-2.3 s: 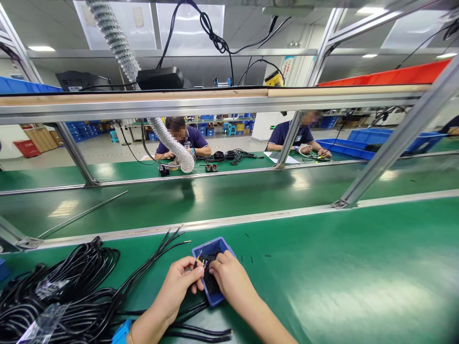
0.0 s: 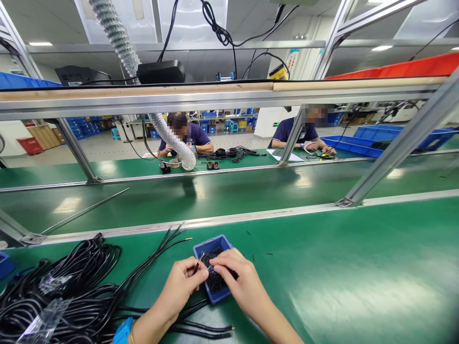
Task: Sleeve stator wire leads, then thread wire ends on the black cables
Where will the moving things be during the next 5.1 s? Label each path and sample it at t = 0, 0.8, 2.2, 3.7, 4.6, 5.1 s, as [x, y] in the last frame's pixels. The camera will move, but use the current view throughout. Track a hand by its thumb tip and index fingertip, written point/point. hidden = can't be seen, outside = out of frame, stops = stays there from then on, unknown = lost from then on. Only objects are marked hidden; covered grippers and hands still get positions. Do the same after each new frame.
left hand: [213, 269]/[206, 276] [212, 270]/[208, 275] [204, 262]/[204, 268] [211, 266]/[209, 272] [211, 268]/[206, 275] [213, 269]/[207, 276]

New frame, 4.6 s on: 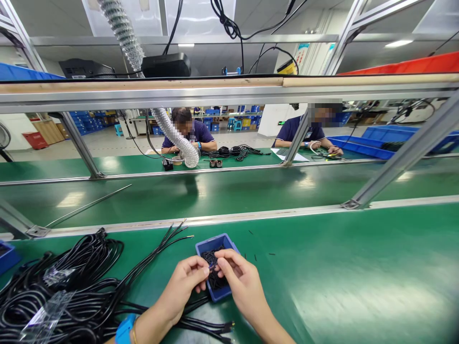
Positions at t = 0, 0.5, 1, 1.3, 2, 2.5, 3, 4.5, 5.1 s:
bunch of black cables: [147, 261] [147, 261] [147, 261] [147, 261] [147, 261] [147, 261] [147, 261] [167, 245] [206, 263]
left hand: [213, 267]/[208, 273] [215, 267]/[209, 274] [213, 272]/[209, 276] [214, 272]/[209, 276] [214, 270]/[209, 275] [210, 270]/[206, 272] [211, 271]/[208, 275] [178, 241]/[177, 241] [215, 252]/[211, 258]
right hand: [218, 258]/[214, 257] [217, 263]/[209, 258] [220, 261]/[216, 265] [246, 242]/[241, 242] [218, 260]/[215, 260] [214, 270]/[212, 272] [217, 262]/[210, 269] unknown

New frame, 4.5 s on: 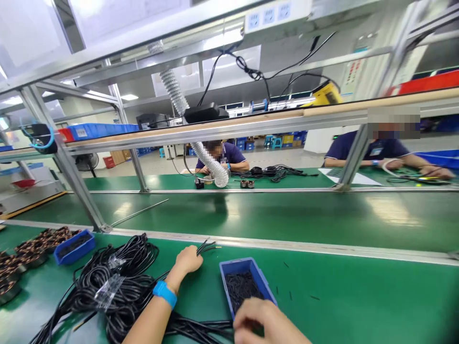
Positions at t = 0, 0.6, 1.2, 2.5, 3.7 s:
bunch of black cables: [195, 253] [226, 271] [225, 272] [224, 271] [225, 275]
left hand: [205, 254]/[204, 253] [238, 267]/[235, 276] [239, 273]/[236, 285] [239, 269]/[234, 284] [242, 280]/[236, 286]

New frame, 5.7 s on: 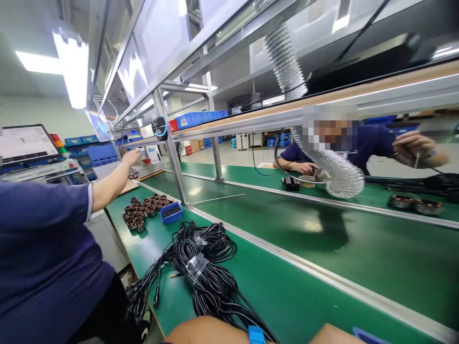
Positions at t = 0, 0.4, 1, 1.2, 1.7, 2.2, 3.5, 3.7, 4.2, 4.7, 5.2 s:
bunch of black cables: hidden outside outside [361, 335] outside outside outside outside outside outside outside

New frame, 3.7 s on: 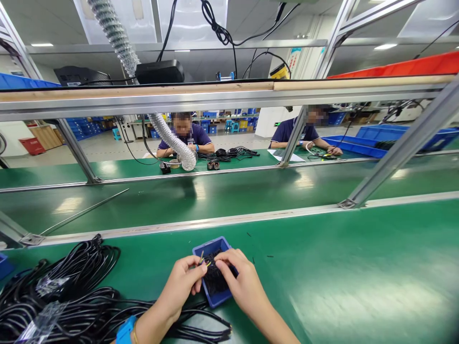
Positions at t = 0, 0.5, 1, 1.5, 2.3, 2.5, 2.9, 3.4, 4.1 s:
left hand: [210, 262]/[206, 270] [211, 266]/[207, 274] [213, 268]/[208, 273] [212, 267]/[209, 274] [216, 270]/[207, 281] [215, 271]/[206, 281] [216, 271]/[209, 277] [210, 270]/[206, 271] [205, 263]/[206, 264]
right hand: [217, 261]/[213, 267] [218, 262]/[213, 267] [218, 263]/[213, 269] [216, 264]/[205, 263] [223, 264]/[213, 258] [221, 265]/[210, 261] [216, 262]/[211, 263] [213, 269]/[210, 273] [214, 275]/[212, 272]

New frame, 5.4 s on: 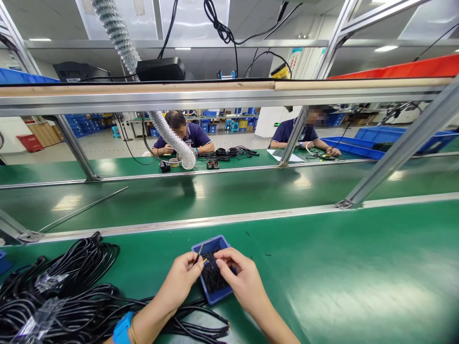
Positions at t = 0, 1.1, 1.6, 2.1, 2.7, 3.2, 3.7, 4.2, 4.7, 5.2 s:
left hand: [210, 259]/[202, 268] [210, 266]/[207, 272] [211, 262]/[204, 271] [208, 265]/[201, 269] [208, 271]/[202, 273] [208, 267]/[201, 271] [209, 266]/[200, 271] [210, 261]/[201, 269] [205, 265]/[200, 262] [205, 275]/[203, 271]
right hand: [218, 260]/[213, 259] [213, 268]/[207, 265] [214, 262]/[212, 259] [209, 274]/[209, 270] [209, 274]/[208, 280] [216, 257]/[212, 262] [218, 257]/[213, 263] [216, 259]/[206, 255] [202, 262]/[199, 266] [210, 271]/[207, 264]

